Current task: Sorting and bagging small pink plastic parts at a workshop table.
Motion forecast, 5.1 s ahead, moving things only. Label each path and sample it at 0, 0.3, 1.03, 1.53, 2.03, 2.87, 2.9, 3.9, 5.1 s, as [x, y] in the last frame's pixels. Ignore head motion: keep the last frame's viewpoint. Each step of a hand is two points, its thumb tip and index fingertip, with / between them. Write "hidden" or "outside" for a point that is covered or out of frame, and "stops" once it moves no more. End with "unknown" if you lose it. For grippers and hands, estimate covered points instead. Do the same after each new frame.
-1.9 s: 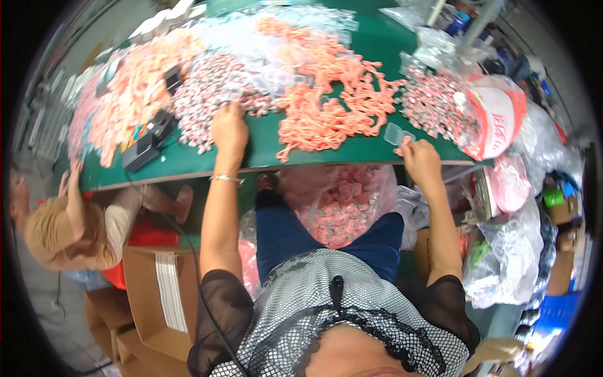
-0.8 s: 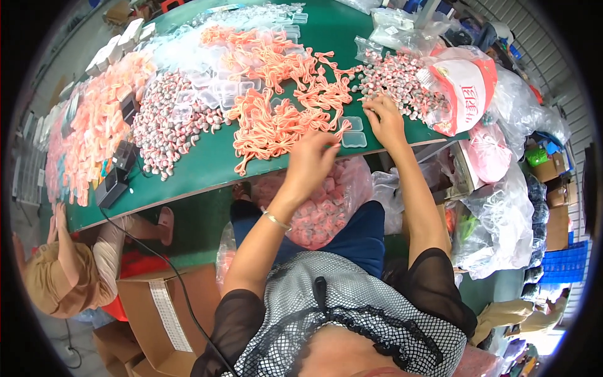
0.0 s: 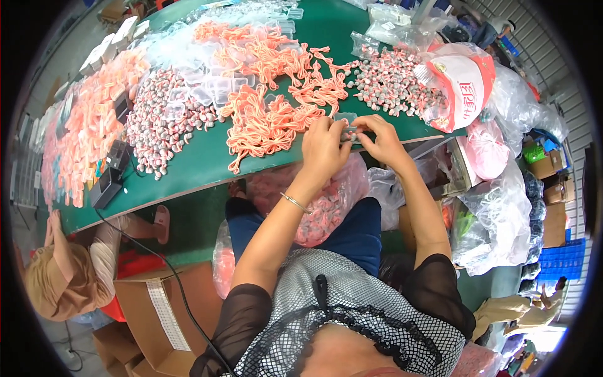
small clear plastic case: [347, 127] [348, 133] [348, 125] [351, 126] [353, 129] [348, 136] [349, 135] [347, 136] [326, 181]
left hand: [346, 139]/[342, 127] [342, 146]/[339, 128] [343, 144]/[345, 124] [345, 144]/[346, 130] [345, 146]/[346, 131] [339, 133]/[334, 126] [340, 133]/[335, 128] [334, 149]/[333, 131] [320, 183]/[316, 178]
right hand: [360, 134]/[355, 124] [346, 122]/[342, 115] [357, 135]/[357, 130] [360, 135]/[358, 128] [359, 124]/[365, 119] [358, 137]/[361, 134] [358, 137]/[361, 134] [353, 149]/[357, 140] [327, 184]/[325, 175]

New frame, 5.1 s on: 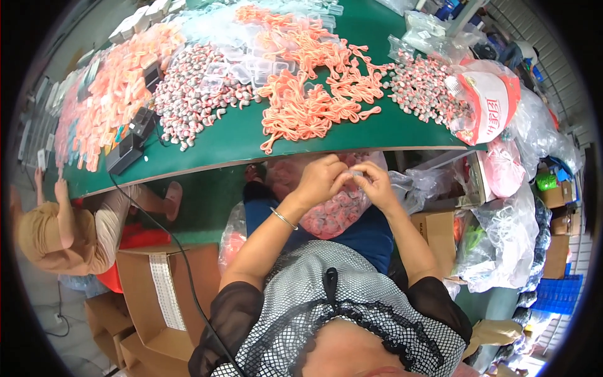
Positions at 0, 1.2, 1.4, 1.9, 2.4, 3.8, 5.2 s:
small clear plastic case: hidden [303, 69] [361, 111] [385, 132] [389, 129] [381, 128] [380, 131]
left hand: [348, 176]/[344, 171] [298, 81]/[299, 73] [353, 131]/[361, 124] [359, 143]/[363, 136] [237, 110]/[233, 102] [381, 135]/[376, 133] [378, 150]/[374, 131]
right hand: [353, 179]/[352, 170] [355, 134]/[352, 123] [366, 126]/[365, 113] [403, 143]/[396, 129] [391, 143]/[399, 143] [391, 125]/[394, 120] [379, 111]/[380, 108]

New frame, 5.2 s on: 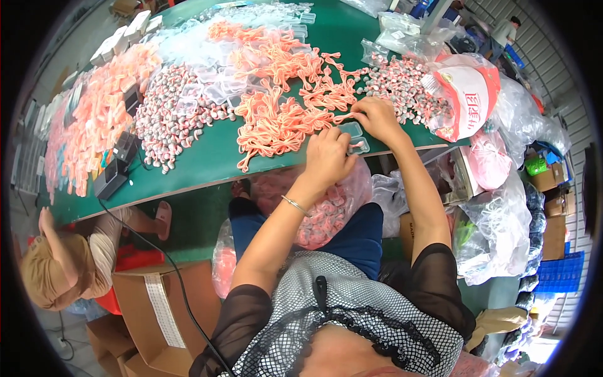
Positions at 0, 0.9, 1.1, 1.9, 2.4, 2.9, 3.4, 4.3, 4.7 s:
small clear plastic case: [354, 138] [348, 137] [348, 138] [350, 136] [351, 141] [348, 143] [349, 143] [350, 157] [336, 178]
coiled orange cord: [345, 117] [348, 145] [348, 144] [353, 143] [349, 144] hidden hidden hidden hidden
left hand: [354, 157]/[348, 138] [348, 157]/[344, 141] [348, 159]/[343, 139] [347, 156]/[348, 139] [348, 156]/[342, 129] [339, 146]/[335, 143] [340, 145]/[336, 144] [342, 161]/[343, 148] [333, 183]/[328, 177]
right hand: [353, 117]/[353, 114] [358, 145]/[359, 140] [359, 143]/[361, 138] [360, 129]/[358, 121] [358, 136]/[362, 129] [356, 150]/[361, 142] [356, 150]/[359, 144] [353, 162]/[354, 149] [336, 184]/[336, 172]

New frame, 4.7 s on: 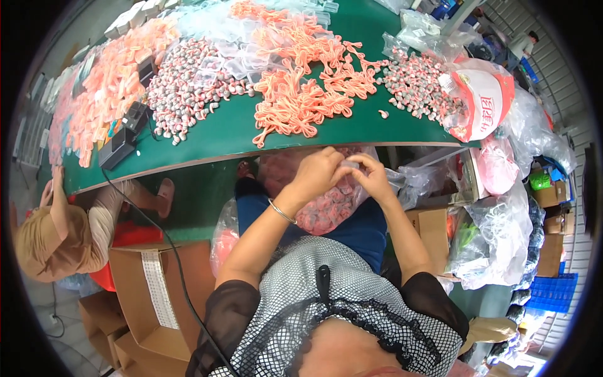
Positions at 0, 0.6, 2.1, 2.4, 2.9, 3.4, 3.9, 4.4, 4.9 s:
pink and grey earplug: [383, 114] [383, 114] [383, 114] [383, 112] hidden hidden hidden [375, 125] [372, 128]
left hand: [347, 169]/[342, 162] [322, 177]/[324, 163] [308, 120]/[311, 113] [247, 92]/[246, 87] [249, 108]/[250, 106] [245, 106]/[241, 102] [279, 103]/[277, 94] [368, 129]/[363, 125] [369, 133]/[363, 127]
right hand: [349, 171]/[350, 159] [331, 187]/[331, 179] [366, 137]/[370, 127] [387, 116]/[385, 108] [386, 121]/[389, 115] [382, 124]/[384, 119] [378, 121]/[379, 119] [374, 127]/[376, 123] [378, 129]/[375, 123]

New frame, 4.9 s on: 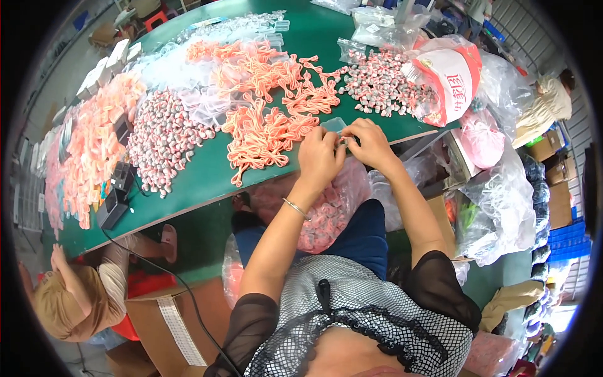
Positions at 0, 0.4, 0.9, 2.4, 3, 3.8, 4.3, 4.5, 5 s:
small clear plastic case: [336, 131] [339, 133] [340, 133] [345, 131] [338, 132] [323, 127] [332, 131] [326, 129] [334, 132]
coiled orange cord: hidden hidden [330, 102] [345, 137] [337, 139] [322, 130] [328, 133] [322, 133] [331, 136]
left hand: [342, 146]/[335, 141] [343, 151]/[334, 135] [344, 152]/[336, 135] [342, 150]/[335, 130] [335, 149]/[330, 135] [325, 139]/[319, 120] [328, 139]/[321, 121] [324, 140]/[315, 124] [333, 145]/[324, 128]
right hand: [350, 139]/[346, 134] [344, 108]/[344, 104] [334, 104]/[332, 99] [354, 138]/[354, 134] [347, 141]/[346, 138] [333, 130]/[335, 129] [335, 131]/[336, 132] [330, 131]/[331, 131] [339, 135]/[337, 133]

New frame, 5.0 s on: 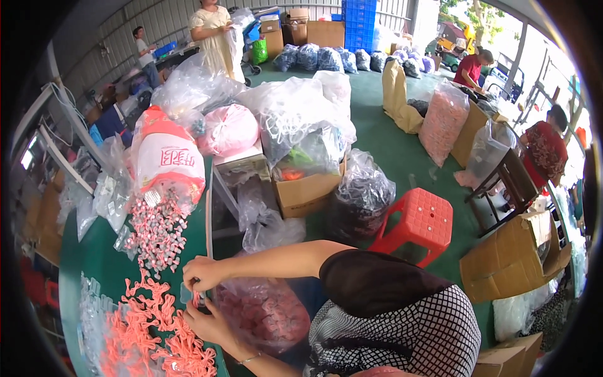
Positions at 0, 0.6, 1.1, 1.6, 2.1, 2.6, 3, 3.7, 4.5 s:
right hand: [196, 289]/[194, 290] [194, 287]/[191, 289] [196, 287]/[193, 289] [196, 288]/[194, 289] [194, 288]/[194, 288] [197, 288]/[194, 288] [197, 287]/[194, 287] [195, 287]/[192, 288] [191, 280]/[184, 276]

